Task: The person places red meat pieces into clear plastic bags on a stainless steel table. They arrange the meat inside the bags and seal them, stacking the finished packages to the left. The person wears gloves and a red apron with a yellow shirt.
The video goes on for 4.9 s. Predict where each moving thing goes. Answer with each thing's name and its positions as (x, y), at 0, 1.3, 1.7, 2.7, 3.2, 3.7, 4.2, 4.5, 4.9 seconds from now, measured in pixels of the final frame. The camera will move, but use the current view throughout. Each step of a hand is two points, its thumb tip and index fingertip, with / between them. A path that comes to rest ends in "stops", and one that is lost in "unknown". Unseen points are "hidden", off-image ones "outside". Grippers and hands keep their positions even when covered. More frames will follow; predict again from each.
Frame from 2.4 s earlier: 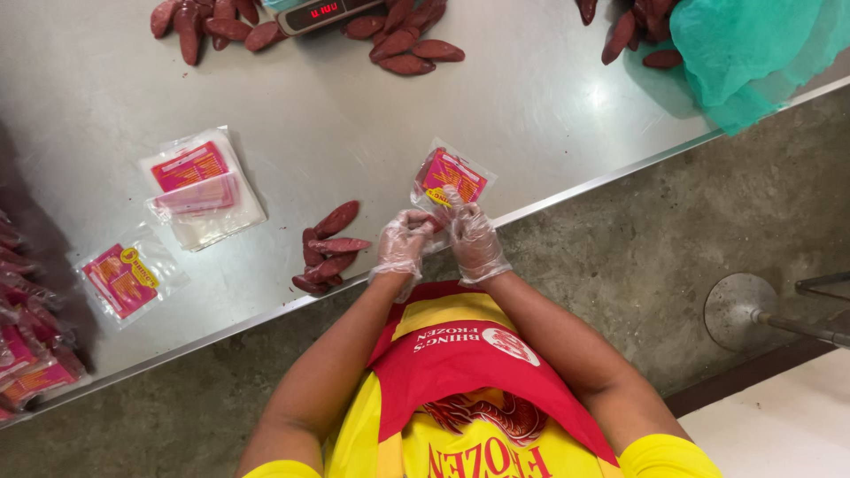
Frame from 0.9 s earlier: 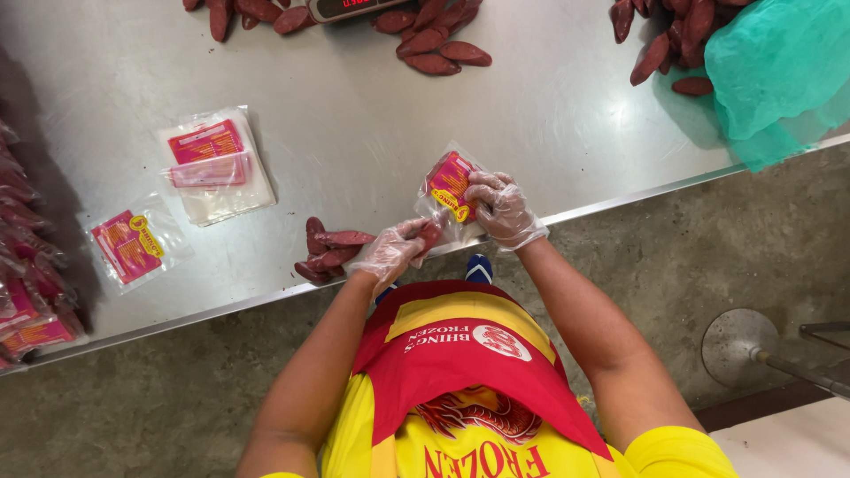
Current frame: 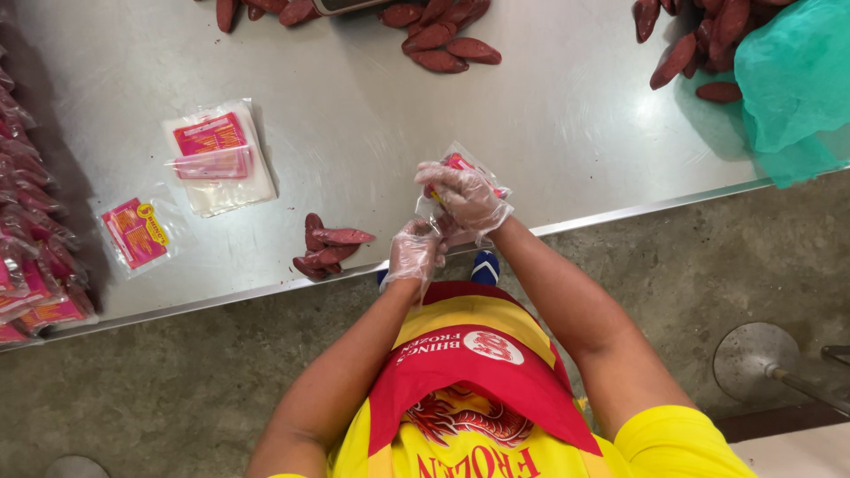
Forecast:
clear bag with pink label: (460, 183) (455, 202) (455, 202) (470, 174) (474, 172) (450, 205) (462, 194) (455, 192) (451, 194)
red meat piece: (343, 236) (343, 236) (343, 236) (343, 236) (343, 236) (353, 238) (329, 193) stops
left hand: (442, 232)/(439, 225) (432, 249)/(435, 247) (417, 248)/(422, 233) (433, 219)/(441, 214) (449, 197)/(456, 191) (353, 251)/(345, 230) (315, 208)/(311, 203) (326, 208)/(324, 192) (333, 195)/(319, 185)
right hand: (438, 188)/(421, 181) (466, 150)/(447, 145) (461, 165)/(445, 159) (433, 212)/(419, 185) (441, 190)/(424, 174) (470, 145)/(450, 139) (456, 217)/(452, 190) (454, 211)/(450, 196) (450, 214)/(450, 200)

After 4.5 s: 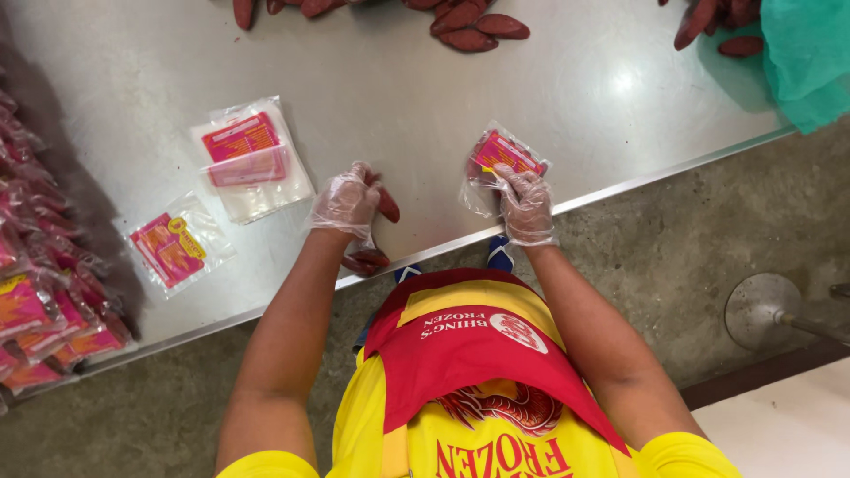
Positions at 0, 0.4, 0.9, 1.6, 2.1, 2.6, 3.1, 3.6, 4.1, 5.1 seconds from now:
clear bag with pink label: (502, 165) (497, 167) (499, 171) (486, 177) (498, 170) (498, 169) (501, 167) (498, 174) (507, 174) (512, 181)
red meat piece: (371, 178) (365, 175) (449, 238) hidden hidden hidden hidden hidden hidden hidden
red meat piece: hidden hidden hidden (367, 255) (367, 255) (377, 262) (412, 217) hidden hidden hidden
left hand: (375, 191)/(370, 176) (381, 177)/(363, 170) (454, 236)/(445, 249) (461, 203)/(467, 212) (355, 268)/(359, 251) (375, 275)/(378, 263) (388, 240)/(398, 200) (463, 208)/(460, 206) (393, 249)/(393, 242) (499, 220)/(493, 215)
right hand: (502, 184)/(497, 169) (497, 188)/(497, 174) (496, 192)/(498, 177) (476, 211)/(473, 191) (494, 198)/(493, 180) (494, 195)/(495, 178) (490, 197)/(496, 173) (482, 205)/(480, 184) (495, 211)/(488, 180) (510, 222)/(515, 200)

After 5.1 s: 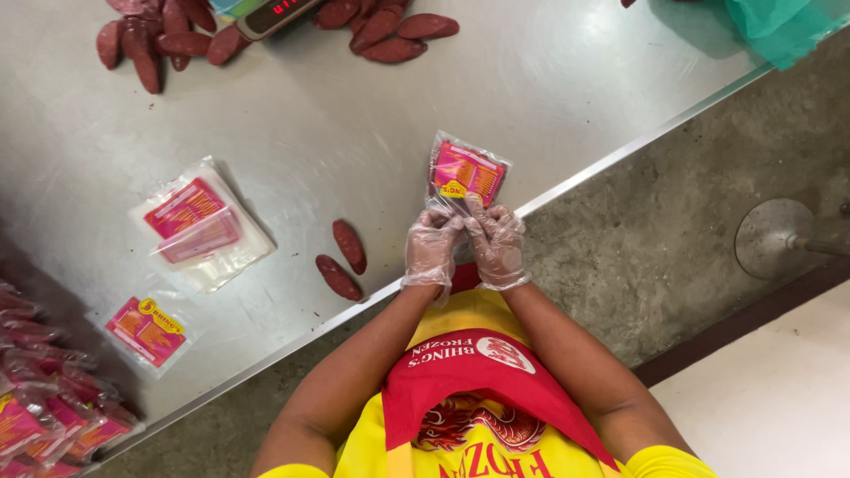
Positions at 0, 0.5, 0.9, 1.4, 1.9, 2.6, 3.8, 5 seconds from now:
red meat piece: (349, 246) (349, 246) (381, 243) (446, 234) hidden hidden hidden hidden
red meat piece: (339, 278) (339, 278) (339, 278) (339, 278) (339, 278) (403, 258) hidden hidden
left hand: (462, 219)/(455, 214) (396, 235)/(383, 218) (391, 260)/(365, 238) (440, 243)/(448, 222) (438, 223)/(437, 231) (405, 273)/(411, 263) (435, 198)/(440, 175) (455, 172)/(463, 183)
right hand: (470, 222)/(469, 199) (466, 220)/(462, 200) (463, 218)/(467, 188) (463, 221)/(462, 199) (461, 218)/(462, 212) (448, 206)/(444, 191) (479, 215)/(474, 179) (504, 146)/(458, 144)

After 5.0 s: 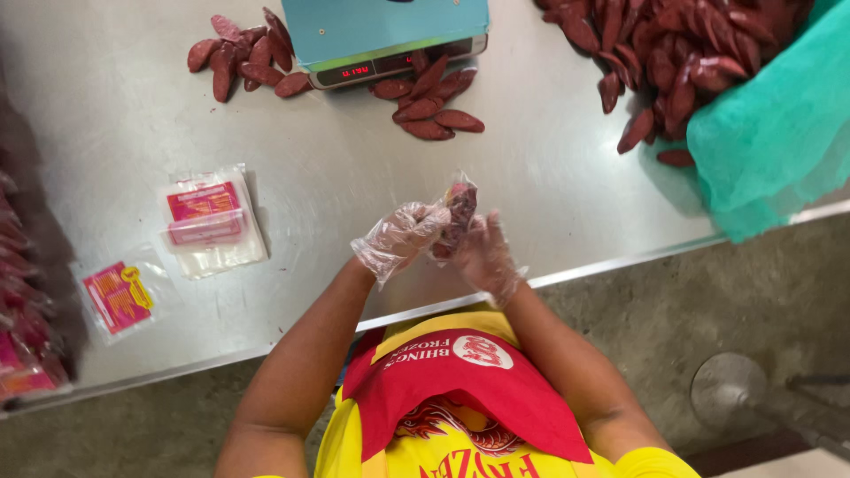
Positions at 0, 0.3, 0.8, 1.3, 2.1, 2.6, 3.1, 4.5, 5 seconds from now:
clear bag with pink label: (454, 218) (464, 207) (449, 231) (432, 247) (429, 244) (443, 238) (396, 274) hidden hidden
bunch of red meat pieces: (243, 56) (243, 56) (243, 56) (243, 56) (243, 56) (243, 56) (243, 56) (243, 56) (257, 34)
left hand: (447, 218)/(450, 230) (397, 245)/(395, 219) (423, 198)/(445, 210) (422, 230)/(426, 216) (394, 231)/(384, 224) (438, 241)/(442, 224) (381, 267)/(377, 264) (192, 75)/(182, 41) (292, 29)/(287, 16)
right hand: (491, 211)/(454, 200) (477, 187)/(446, 187) (486, 203)/(445, 215) (435, 217)/(435, 216) (443, 219)/(441, 214) (444, 253)/(433, 221) (401, 257)/(400, 245) (349, 228)/(342, 205) (345, 214)/(333, 195)

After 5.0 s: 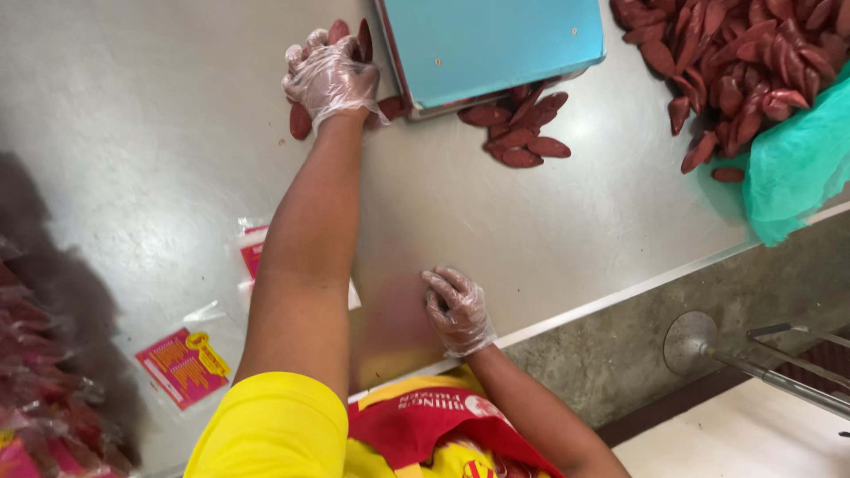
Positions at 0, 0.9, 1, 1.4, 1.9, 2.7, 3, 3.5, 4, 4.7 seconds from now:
clear bag with pink label: (187, 364) (187, 364) (187, 364) (220, 357) (240, 430) (426, 340) (483, 313) (539, 285) (535, 276) (530, 266)
bunch of red meat pieces: (329, 77) (449, 288) (444, 294) (430, 304) (474, 339) stops
red meat piece: (389, 108) (422, 149) (418, 180) hidden hidden hidden hidden hidden hidden hidden
red meat piece: hidden hidden (466, 306) (466, 306) (466, 306) (466, 306) (466, 306) (455, 316) (486, 329) hidden
left hand: (371, 73)/(358, 52) (457, 304)/(453, 269) (405, 297)/(389, 278) (284, 352)/(257, 355) (239, 425)/(247, 411) (400, 342)/(416, 335) (454, 290)/(457, 277) (459, 339)/(448, 314) (488, 343)/(482, 344) (488, 282)/(480, 279)
right hand: (434, 292)/(426, 275) (428, 165)/(411, 139) (430, 192)/(406, 173) (433, 288)/(425, 256) (284, 394)/(276, 385) (452, 292)/(454, 297) (508, 295)/(487, 296) (516, 283)/(510, 285) (497, 288)/(508, 281) (506, 289)/(500, 277)

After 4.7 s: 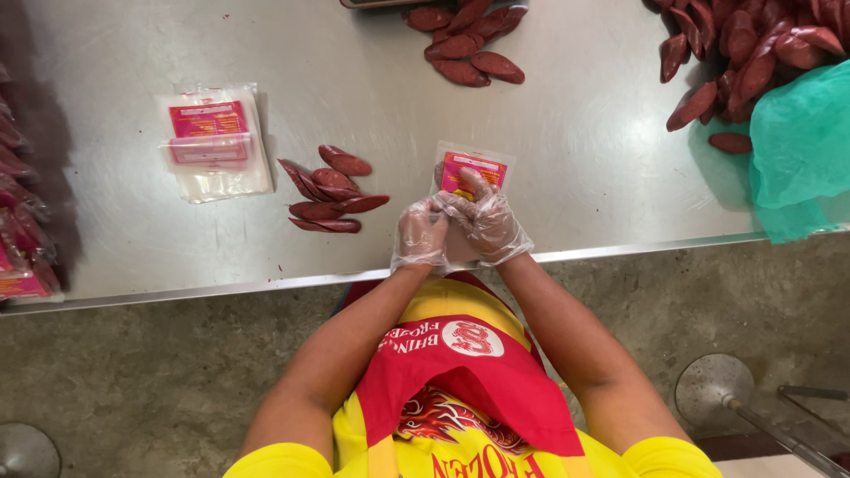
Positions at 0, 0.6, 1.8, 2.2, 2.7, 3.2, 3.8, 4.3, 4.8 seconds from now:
clear bag with pink label: (471, 181) (476, 180) (476, 182) (475, 167) (469, 166) (478, 174) (433, 186) (424, 176) (421, 181)
red meat piece: (309, 224) (309, 224) (349, 246) (462, 213) hidden hidden hidden hidden hidden
red meat piece: (364, 203) (364, 203) (364, 203) (364, 203) (364, 203) (379, 199) (418, 227) hidden hidden
left hand: (445, 209)/(439, 206) (449, 201)/(439, 185) (359, 262)/(351, 256) (471, 230)/(461, 225) (455, 199)/(448, 200) (378, 202)/(376, 184) (437, 242)/(430, 224) (443, 213)/(440, 209) (386, 209)/(393, 200)
right hand: (454, 211)/(445, 194) (455, 217)/(442, 200) (479, 203)/(470, 179) (490, 191)/(478, 163) (459, 200)/(453, 182) (471, 193)/(466, 167) (455, 196)/(442, 164) (443, 224)/(425, 195) (449, 223)/(441, 193)

